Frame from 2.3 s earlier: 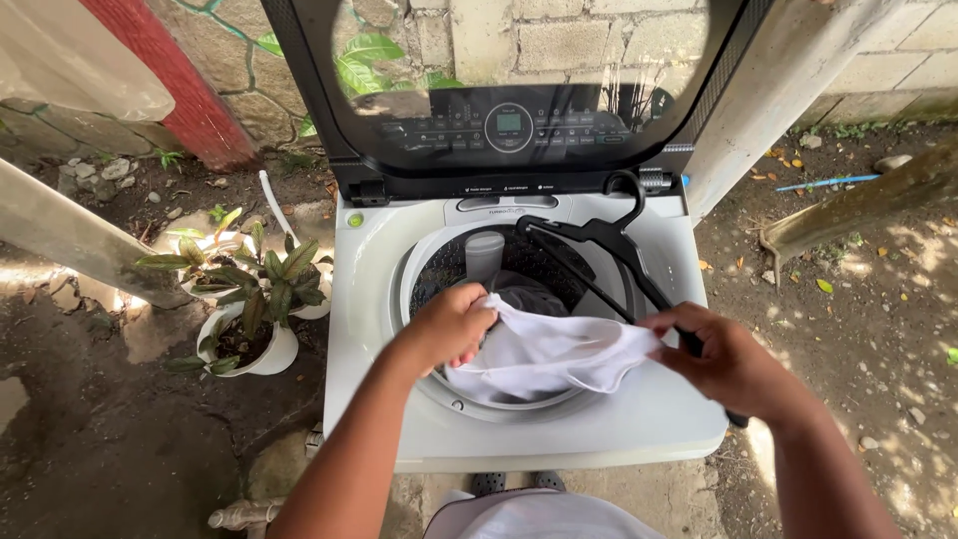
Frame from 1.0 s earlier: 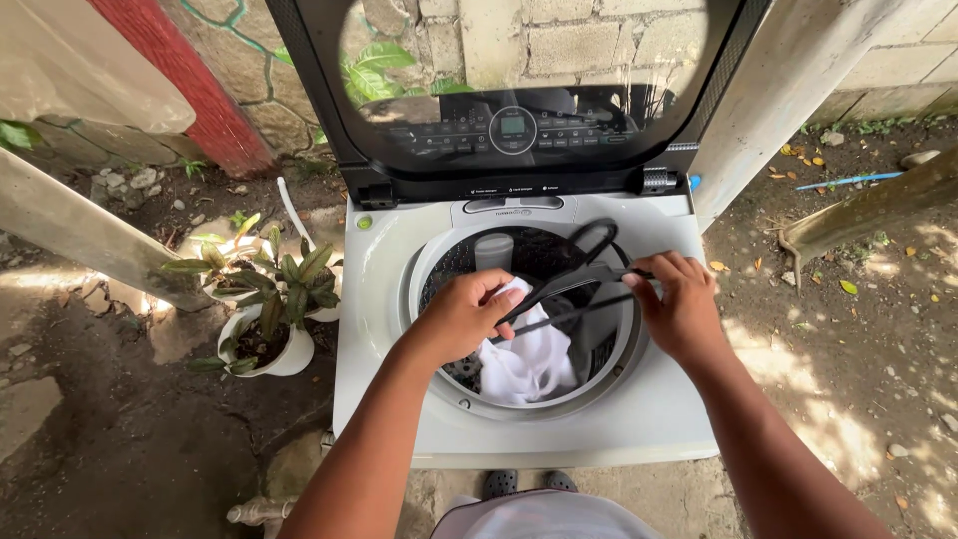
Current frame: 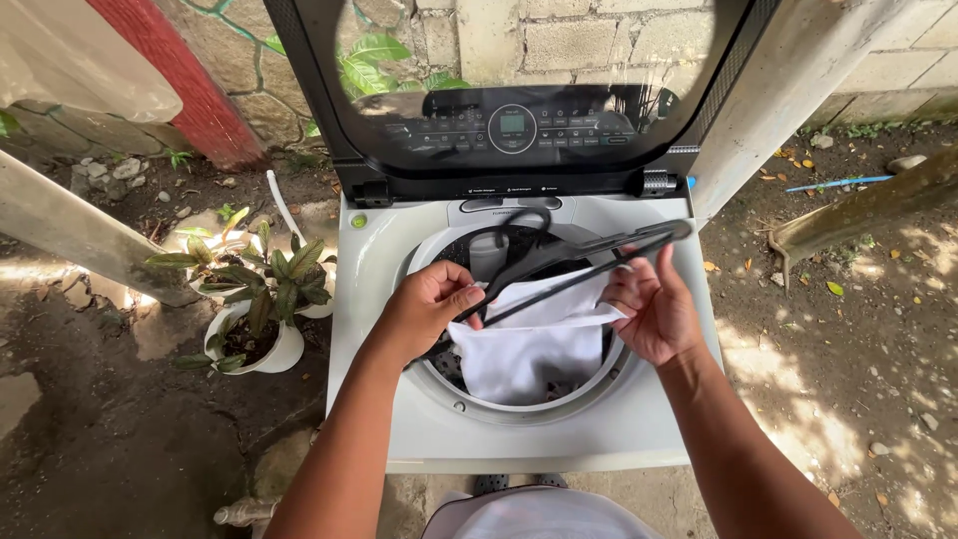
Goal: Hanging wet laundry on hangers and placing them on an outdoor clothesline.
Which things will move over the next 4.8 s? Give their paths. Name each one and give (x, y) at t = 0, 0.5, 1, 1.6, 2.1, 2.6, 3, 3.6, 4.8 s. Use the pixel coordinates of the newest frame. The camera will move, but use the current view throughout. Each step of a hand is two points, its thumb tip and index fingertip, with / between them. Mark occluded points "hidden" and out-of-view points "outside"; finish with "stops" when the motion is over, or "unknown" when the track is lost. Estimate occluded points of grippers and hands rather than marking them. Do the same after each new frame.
white tank top: (531, 341) (524, 327) (537, 317) (537, 314) (505, 289) (533, 306) (519, 292) (519, 285) (584, 300)
black plastic hanger: (551, 258) (559, 245) (535, 257) (483, 256) (491, 235) (520, 231) (527, 214) (559, 204) (607, 221)
left hand: (481, 293)/(475, 293) (467, 258)/(473, 259) (514, 278)/(508, 267) (466, 268)/(463, 256) (488, 241)/(484, 217) (508, 237)/(502, 212) (452, 211)/(452, 182) (448, 206)/(446, 189) (502, 241)/(490, 219)
right hand: (667, 248)/(631, 260) (686, 255)/(661, 261) (660, 249)/(637, 257) (660, 230)/(649, 228) (633, 242)/(643, 222) (640, 251)/(632, 259) (650, 271)/(643, 242) (674, 275)/(664, 238) (755, 207)/(752, 200)

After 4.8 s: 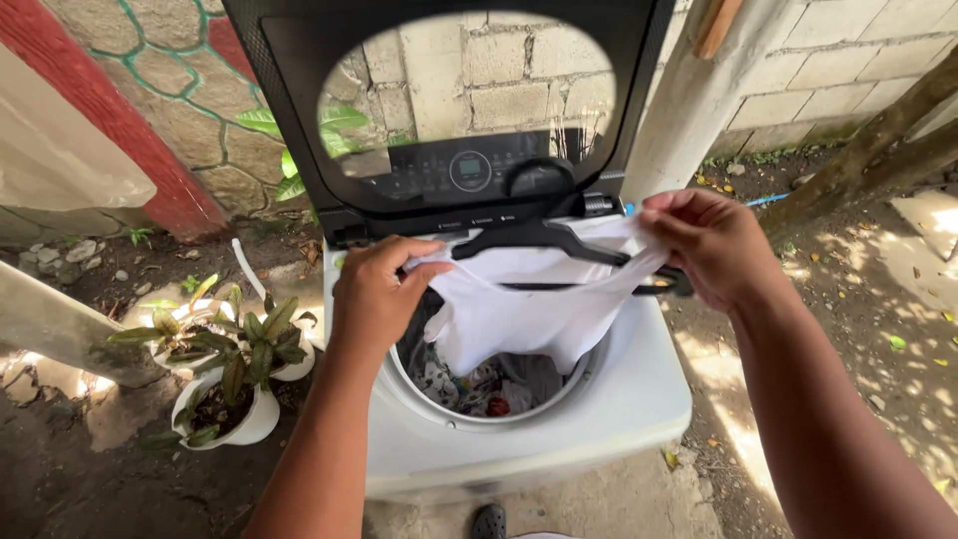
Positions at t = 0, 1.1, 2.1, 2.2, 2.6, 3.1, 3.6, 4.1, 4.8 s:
white tank top: (527, 307) outside outside outside outside outside outside outside hidden
black plastic hanger: (536, 237) (232, 437) outside outside outside hidden hidden hidden hidden
left hand: (449, 263)/(436, 245) outside outside outside unknown
right hand: (650, 212)/(647, 207) (552, 296)/(495, 295) outside outside outside outside outside outside unknown

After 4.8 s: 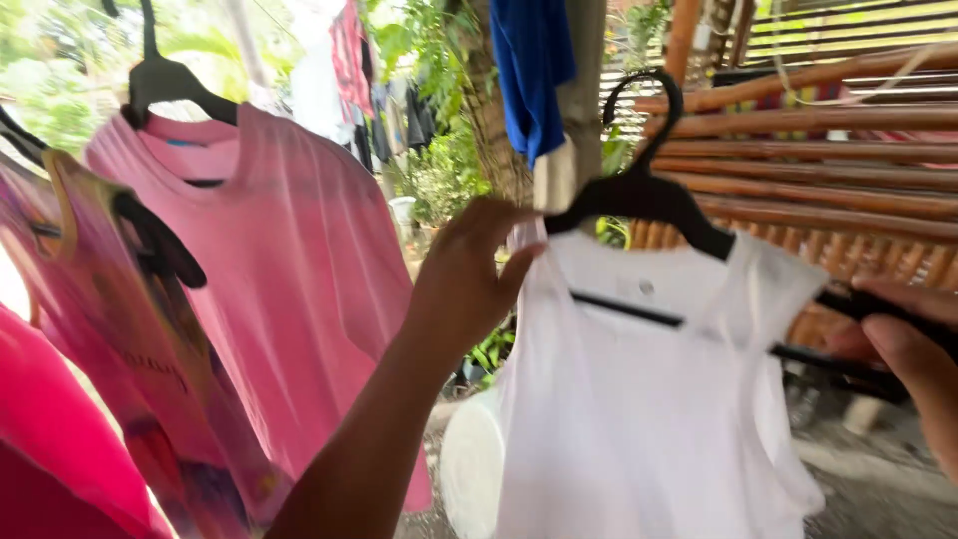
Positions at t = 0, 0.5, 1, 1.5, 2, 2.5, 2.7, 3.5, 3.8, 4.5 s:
white tank top: (644, 397) (516, 212) (454, 189) (468, 193) (470, 183) hidden hidden hidden hidden hidden
black plastic hanger: (636, 198) (469, 20) (438, 25) (433, 21) (441, 114) hidden hidden hidden hidden hidden
left hand: (540, 249)/(536, 215) (425, 175)/(418, 145) (402, 117)/(392, 144) (403, 115)/(378, 93) (463, 302)/(395, 255) outside outside unknown
right hand: (884, 322)/(875, 291) (576, 84)/(574, 64) (493, 77)/(485, 65) (502, 86)/(493, 60) (496, 243)/(496, 218) outside outside unknown

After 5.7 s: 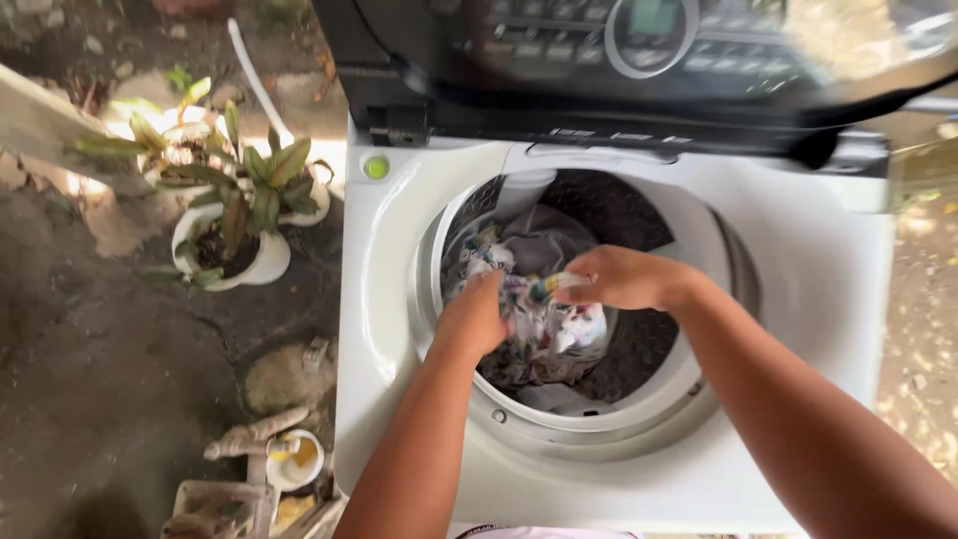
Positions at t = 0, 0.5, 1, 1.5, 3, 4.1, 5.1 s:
cartoon-print pants: (536, 307) (766, 261) (701, 417) outside outside outside outside
left hand: (512, 321)/(495, 271) (490, 297)/(513, 288) (608, 349)/(657, 350) outside/(919, 424) outside outside outside
right hand: (558, 304)/(559, 298) outside (701, 503)/(764, 361) outside outside outside outside

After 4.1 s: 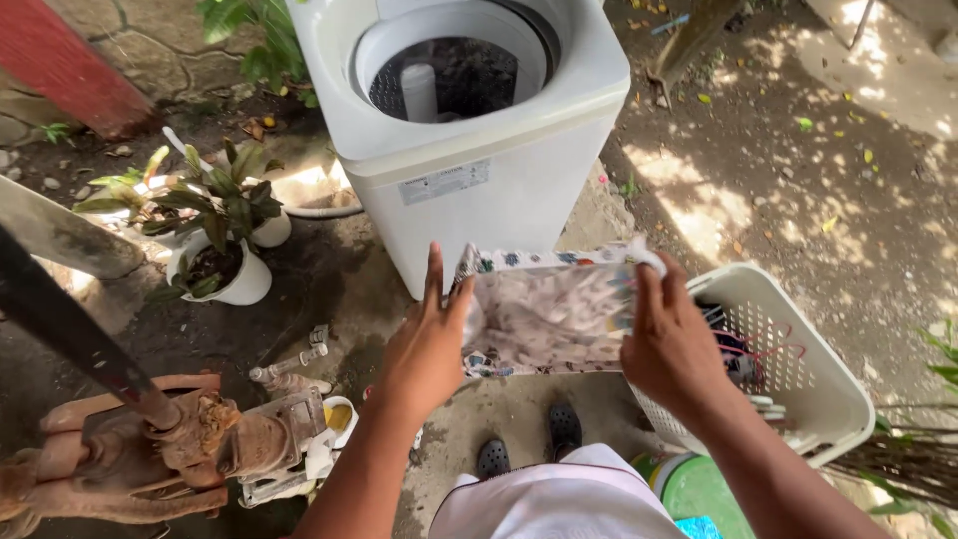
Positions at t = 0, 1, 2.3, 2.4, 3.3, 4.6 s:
cartoon-print pants: (546, 311) (647, 306) (778, 278) (775, 286) (772, 326) (746, 315)
red wire hanger: hidden hidden (727, 401) (728, 382) outside (846, 229)
left hand: (441, 350)/(469, 266) (587, 252)/(593, 239) (758, 285)/(775, 275) (752, 290)/(765, 283) (791, 284)/(803, 267) (667, 248)/(696, 227)
right hand: (644, 332)/(643, 263) (790, 284)/(776, 277) (713, 402)/(710, 396) (721, 405)/(726, 394) outside (797, 234)/(800, 264)

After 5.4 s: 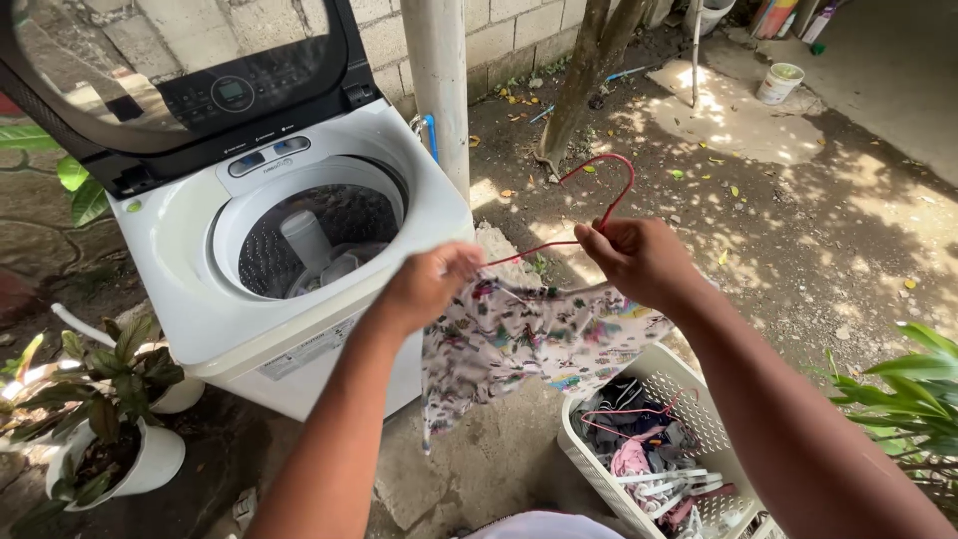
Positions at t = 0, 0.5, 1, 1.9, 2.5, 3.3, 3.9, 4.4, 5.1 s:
cartoon-print pants: (524, 341) (503, 317) (516, 328) (490, 299) (459, 289) (365, 409) outside hidden hidden
red wire hanger: (591, 232) (521, 213) (537, 224) (502, 173) (411, 180) (260, 317) outside hidden hidden
left hand: (476, 253)/(478, 247) (418, 255)/(417, 246) (433, 281)/(436, 263) (397, 242)/(388, 233) (342, 249)/(327, 226) outside outside unknown
right hand: (578, 236)/(607, 267) (605, 245)/(606, 251) (626, 260)/(619, 251) (623, 226)/(610, 200) (533, 190)/(513, 176) (391, 259)/(367, 249) outside unknown

